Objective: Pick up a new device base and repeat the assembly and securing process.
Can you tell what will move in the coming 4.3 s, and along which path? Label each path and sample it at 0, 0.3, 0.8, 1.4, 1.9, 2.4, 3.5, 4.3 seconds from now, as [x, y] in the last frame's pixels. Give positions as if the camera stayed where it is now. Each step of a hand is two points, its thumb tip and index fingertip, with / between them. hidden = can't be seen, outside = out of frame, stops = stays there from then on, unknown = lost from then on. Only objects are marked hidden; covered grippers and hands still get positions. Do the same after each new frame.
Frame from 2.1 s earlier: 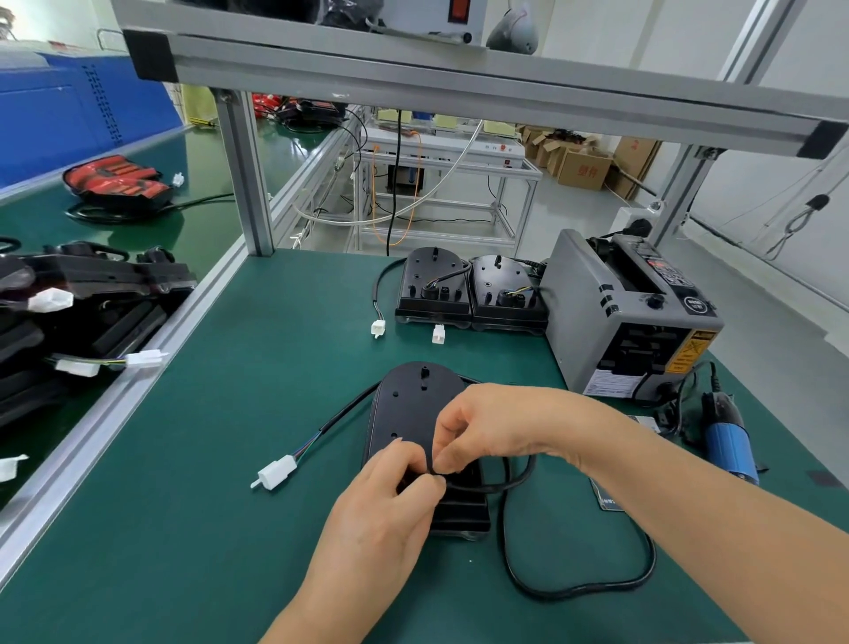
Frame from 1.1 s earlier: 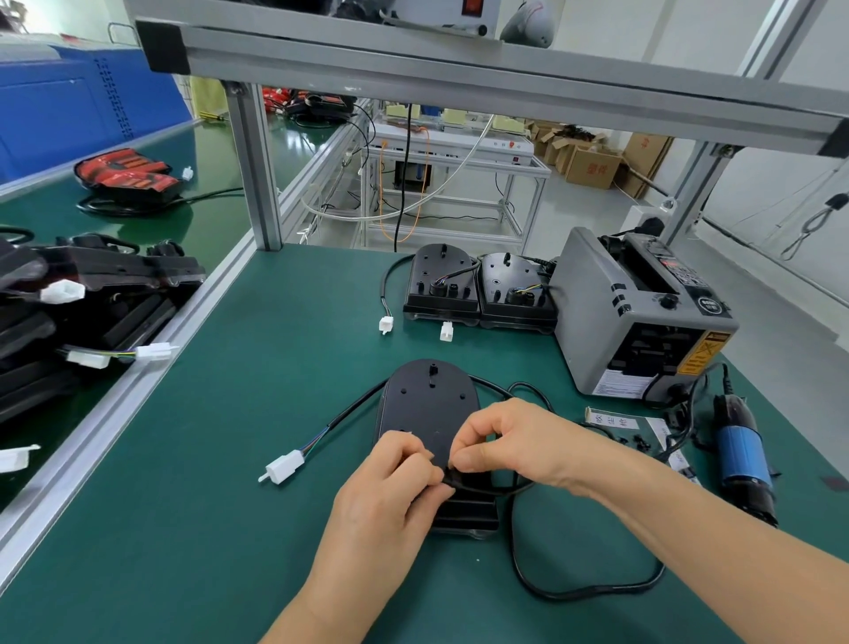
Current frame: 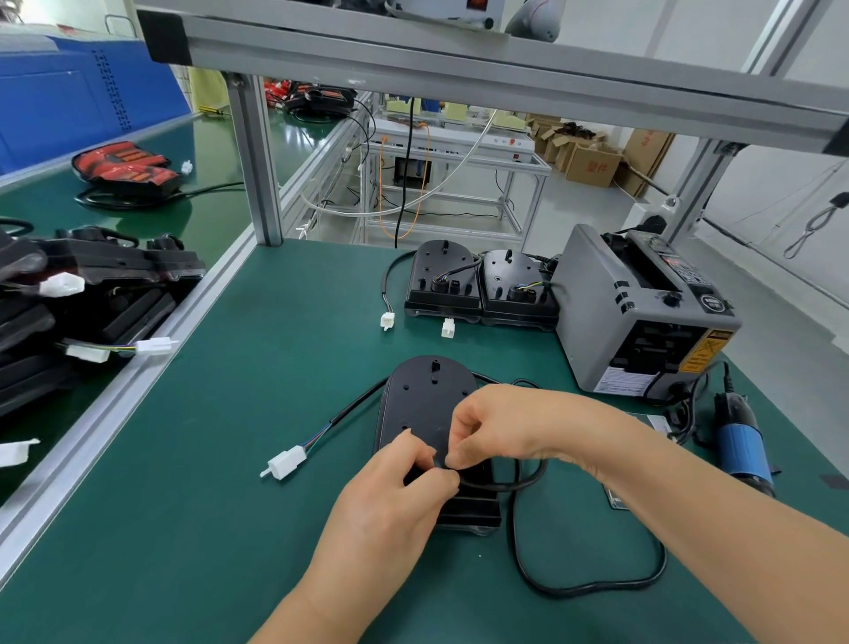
blue and black electric screwdriver: [743, 450] [743, 450] [743, 450] [743, 450] [743, 450] [746, 458] outside [585, 284]
left hand: [435, 488]/[447, 480] [432, 497]/[443, 493] stops
right hand: [438, 461]/[451, 457] [440, 459]/[450, 454] [446, 454]/[448, 457] [461, 417]/[468, 432] [662, 399]/[687, 422] [698, 442]/[764, 440] outside/[837, 384] [553, 257]/[543, 267]

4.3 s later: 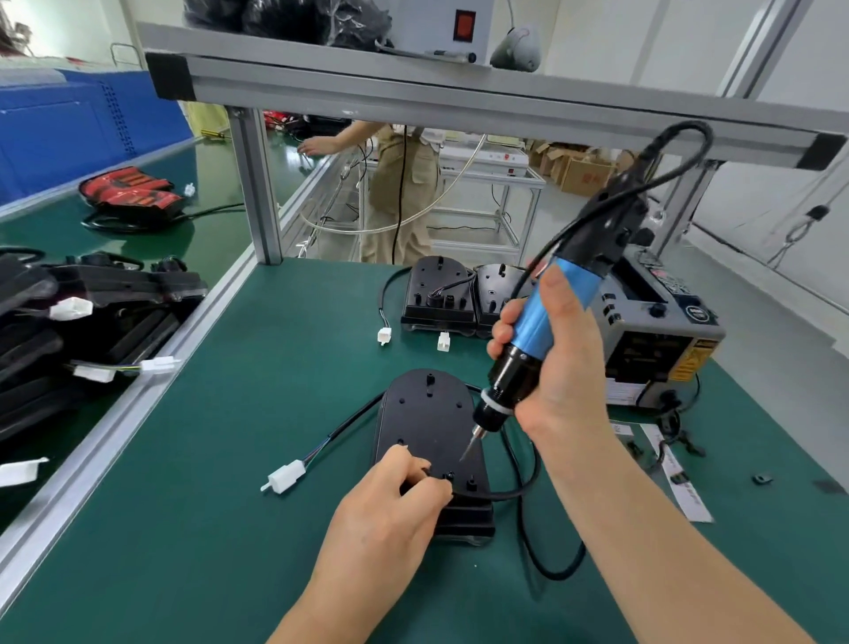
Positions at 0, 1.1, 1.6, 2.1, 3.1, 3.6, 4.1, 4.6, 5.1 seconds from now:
blue and black electric screwdriver: [557, 303] [513, 315] [498, 320] [509, 323] [536, 301] [803, 354] [775, 457] [748, 459] [743, 459]
right hand: [533, 275]/[525, 284] [491, 280]/[477, 288] [477, 292]/[467, 296] [486, 292]/[465, 285] [494, 279]/[488, 285] [760, 327]/[756, 334] [719, 425]/[766, 461] [698, 435]/[750, 454] [690, 431]/[753, 437]

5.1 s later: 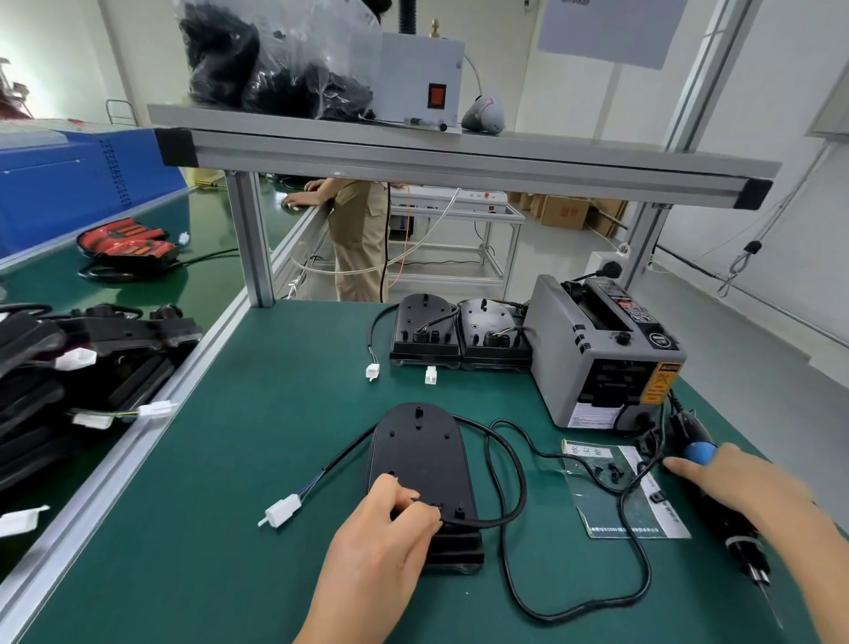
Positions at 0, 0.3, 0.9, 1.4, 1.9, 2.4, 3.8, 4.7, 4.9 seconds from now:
left hand: [427, 531]/[427, 528] [426, 530]/[426, 529] [434, 519]/[433, 523] [440, 524]/[438, 516] [442, 526]/[440, 518] [438, 524]/[439, 518] [376, 471]/[381, 443] stops
right hand: [665, 451]/[724, 454] [666, 453]/[720, 441] [666, 403]/[655, 404] [626, 386]/[632, 396] [618, 379]/[629, 388] [623, 380]/[635, 389] [390, 464]/[399, 464] stops

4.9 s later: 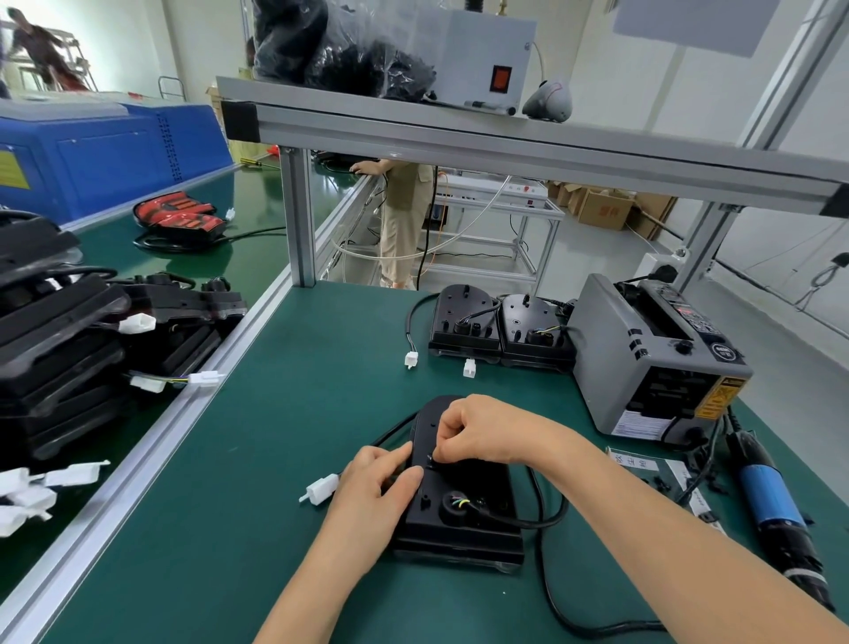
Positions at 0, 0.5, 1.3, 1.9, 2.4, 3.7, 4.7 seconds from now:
black device base with cable: [460, 481] [459, 481] [458, 480] [455, 480] [453, 479] [456, 478] [438, 467]
left hand: [417, 463]/[423, 434] [381, 498]/[426, 465] [381, 513]/[424, 477] [385, 518]/[435, 464] [376, 528]/[436, 471] [394, 475]/[376, 491] [354, 475]/[356, 473]
right hand: [430, 453]/[446, 456] [433, 455]/[446, 456] [440, 449]/[441, 451] [486, 460]/[439, 435] [488, 462]/[444, 437] [487, 548]/[491, 457] [465, 465]/[445, 431]

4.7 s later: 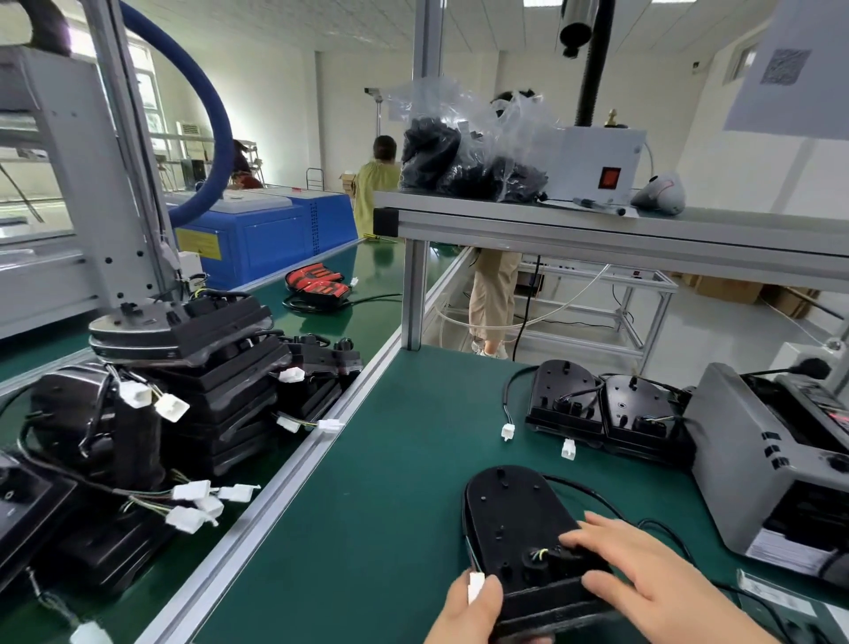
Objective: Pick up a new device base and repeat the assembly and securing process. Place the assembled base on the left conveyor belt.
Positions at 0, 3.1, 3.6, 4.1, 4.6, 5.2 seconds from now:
black device base with cable: [531, 551] [348, 326] stops
black device base with cable: [566, 398] hidden hidden hidden [520, 527] [535, 570]

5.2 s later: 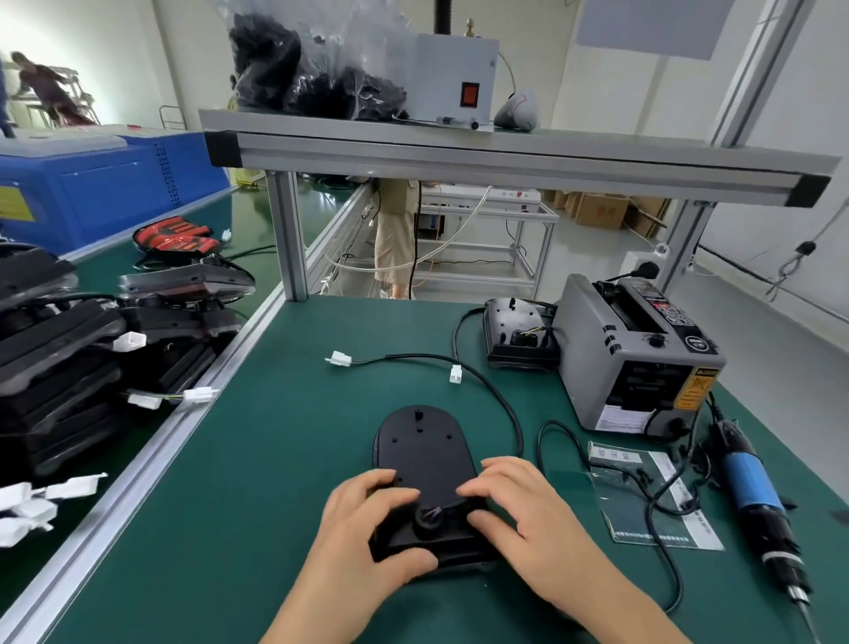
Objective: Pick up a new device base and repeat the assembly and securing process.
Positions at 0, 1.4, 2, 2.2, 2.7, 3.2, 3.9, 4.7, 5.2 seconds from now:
small black cable clamp: hidden hidden hidden hidden [620, 504] [451, 519] [455, 520] [465, 526] [467, 519]
left hand: [436, 556]/[424, 497] [439, 535]/[453, 518] [440, 535]/[454, 511] [450, 529]/[456, 511] [431, 532]/[450, 513] [432, 530]/[442, 523] [447, 521]/[440, 524] [451, 509]/[435, 509] [456, 512]/[436, 517]
right hand: [468, 509]/[454, 490] [624, 452]/[615, 470] [692, 492]/[683, 487] [690, 493]/[686, 496] [621, 512]/[632, 530] [453, 521]/[473, 537] [457, 513]/[471, 527] [463, 526]/[487, 541] [464, 514]/[482, 525]

